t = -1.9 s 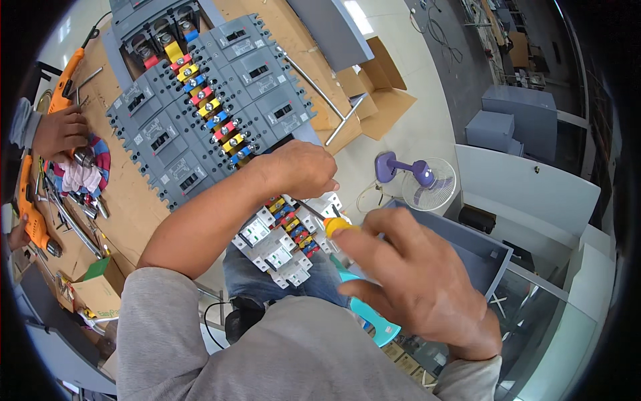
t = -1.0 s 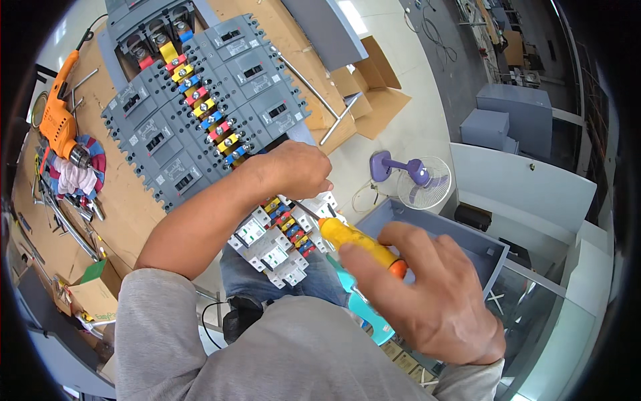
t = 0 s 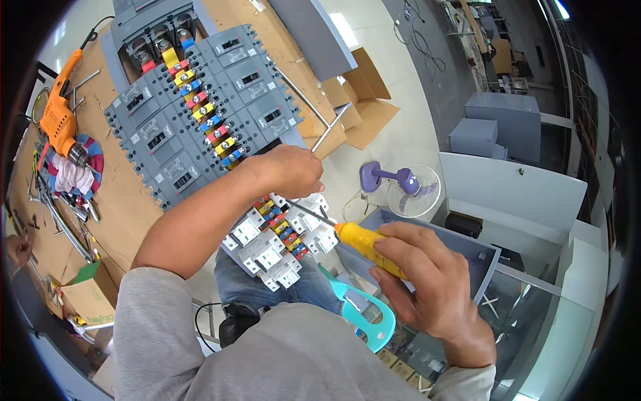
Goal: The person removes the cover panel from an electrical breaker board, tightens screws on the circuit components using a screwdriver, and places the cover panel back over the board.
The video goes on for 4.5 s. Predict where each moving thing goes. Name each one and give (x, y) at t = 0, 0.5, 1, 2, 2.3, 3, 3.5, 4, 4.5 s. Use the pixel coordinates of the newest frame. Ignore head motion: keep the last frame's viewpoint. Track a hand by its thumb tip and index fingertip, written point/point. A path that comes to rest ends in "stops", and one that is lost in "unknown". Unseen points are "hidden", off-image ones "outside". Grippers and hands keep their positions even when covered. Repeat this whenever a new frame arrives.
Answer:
yellow-handled screwdriver: (349, 234) (336, 231) (331, 231) (315, 231) (334, 266) (398, 204) (377, 202) (327, 167) (282, 152)
left hand: (318, 188)/(305, 184) (318, 187)/(303, 181) (317, 187)/(304, 183) (321, 186)/(309, 180) (320, 181)/(307, 174) (163, 313)/(173, 306) (287, 311)/(284, 314) (265, 324)/(263, 321) (282, 345)/(281, 345)
right hand: (375, 270)/(381, 244) (363, 277)/(361, 250) (373, 279)/(376, 234) (367, 266)/(357, 245) (347, 256)/(357, 240) (389, 217)/(388, 209) (372, 216)/(368, 200) (318, 183)/(315, 166) (308, 167)/(307, 162)

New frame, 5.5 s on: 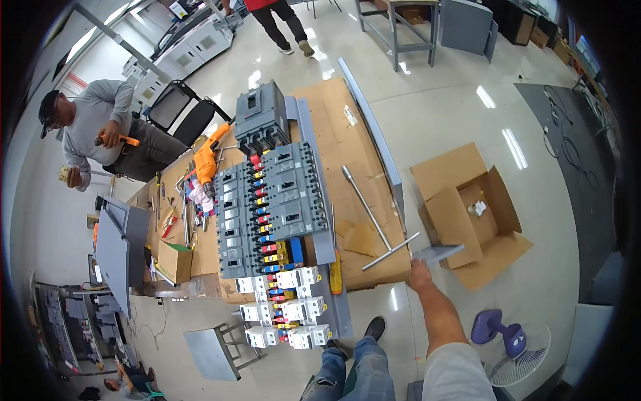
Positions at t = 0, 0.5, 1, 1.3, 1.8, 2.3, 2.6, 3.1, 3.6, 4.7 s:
gray metal cover panel with cutouts: (433, 254) (390, 298) (324, 343) (289, 386) outside (100, 318) (133, 279) (260, 200) (277, 183) (287, 185)
left hand: outside outside outside outside (256, 366)/(278, 363) (149, 342)/(167, 327) (126, 339)/(139, 331) (187, 276)/(196, 279) (206, 245)/(212, 251) (233, 303)/(240, 306)
right hand: (407, 273)/(406, 267) (381, 325)/(379, 323) (334, 353)/(325, 342) (318, 392)/(310, 379) outside unknown

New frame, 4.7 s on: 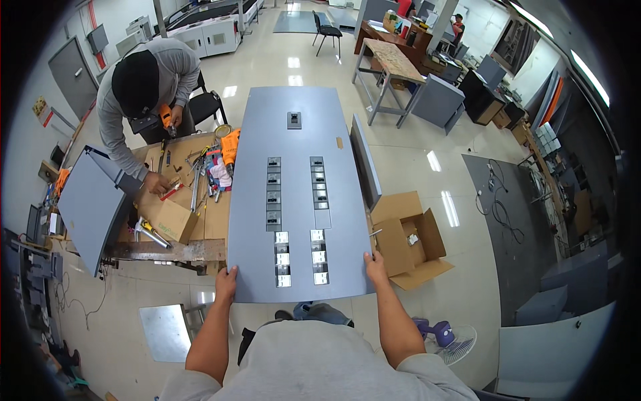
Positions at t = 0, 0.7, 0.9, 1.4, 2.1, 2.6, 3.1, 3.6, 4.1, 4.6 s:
left hand: (235, 265)/(237, 270) (234, 270)/(234, 275) (234, 271)/(233, 277) (221, 286)/(225, 293) (249, 321)/(244, 323) (247, 340)/(242, 341) (230, 275)/(227, 274) (240, 270)/(231, 266) stops
right hand: (365, 253)/(368, 250) (363, 259)/(365, 264) (365, 260)/(367, 266) (377, 293)/(372, 299) (344, 329)/(346, 329) (341, 329)/(344, 328) (381, 264)/(378, 269) (365, 263)/(372, 266) (362, 264)/(368, 268) (366, 265)/(370, 271)

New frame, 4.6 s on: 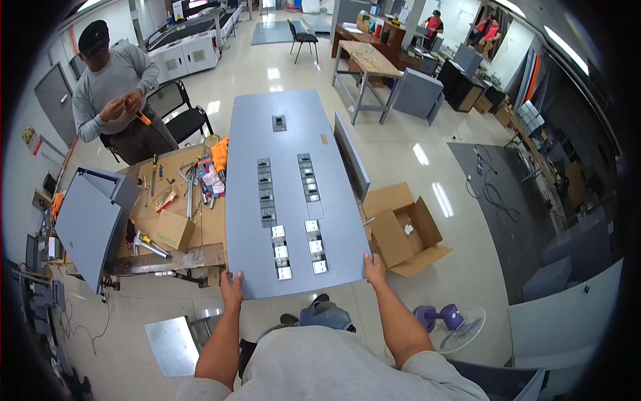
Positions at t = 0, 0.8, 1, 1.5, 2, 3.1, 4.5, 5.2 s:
right hand: (365, 254)/(370, 261) (367, 254)/(371, 261) (364, 253)/(369, 258) (366, 255)/(369, 264) (367, 255)/(373, 261) (360, 261)/(357, 269) (354, 256)/(352, 260) (357, 252)/(356, 261)

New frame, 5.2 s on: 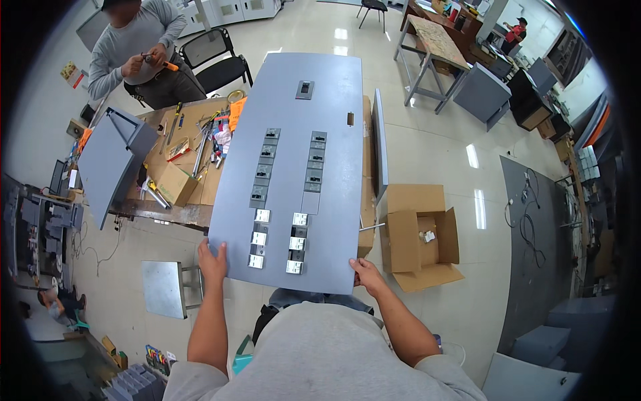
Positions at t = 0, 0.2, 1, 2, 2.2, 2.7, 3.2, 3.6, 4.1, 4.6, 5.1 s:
left hand: (221, 245)/(204, 237) (224, 241)/(211, 237) (225, 243)/(216, 235) (225, 245)/(217, 235) (224, 246)/(215, 236) (225, 246)/(217, 238) (228, 245)/(220, 238) (209, 242)/(219, 246) (257, 307)/(253, 308) (246, 288)/(243, 290) (248, 297)/(245, 297)
right hand: (349, 260)/(346, 268) (351, 264)/(349, 268) (353, 267)/(357, 266) (352, 267)/(358, 266) (352, 267)/(357, 267) (355, 267)/(359, 268) (354, 268)/(358, 268) (375, 283)/(373, 289) (355, 322)/(358, 323) (352, 304)/(354, 305) (352, 316)/(355, 318)

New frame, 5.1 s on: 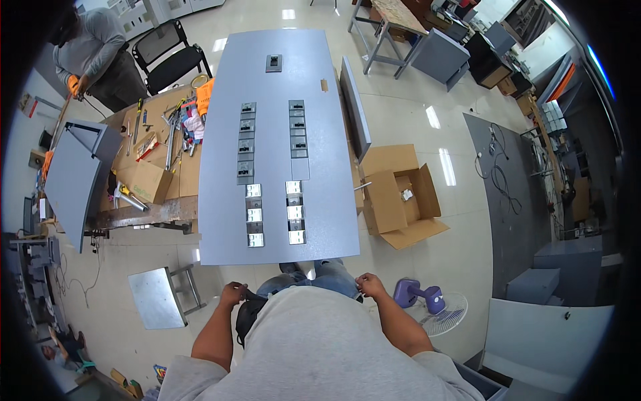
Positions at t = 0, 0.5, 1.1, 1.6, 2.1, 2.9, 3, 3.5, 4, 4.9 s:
left hand: (246, 286)/(242, 287) (248, 281)/(243, 283) (246, 283)/(243, 286) (247, 281)/(243, 282) (248, 290)/(244, 291) (251, 286)/(245, 286) (252, 285)/(247, 287) (254, 277)/(249, 280) (254, 286)/(251, 289) (255, 274)/(251, 276)
right hand: (355, 279)/(358, 281) (355, 279)/(358, 281) (339, 291)/(346, 291) outside outside (361, 228)/(364, 233) (372, 272)/(373, 273) (368, 313)/(366, 310) (368, 303)/(367, 302) (364, 297)/(363, 299)

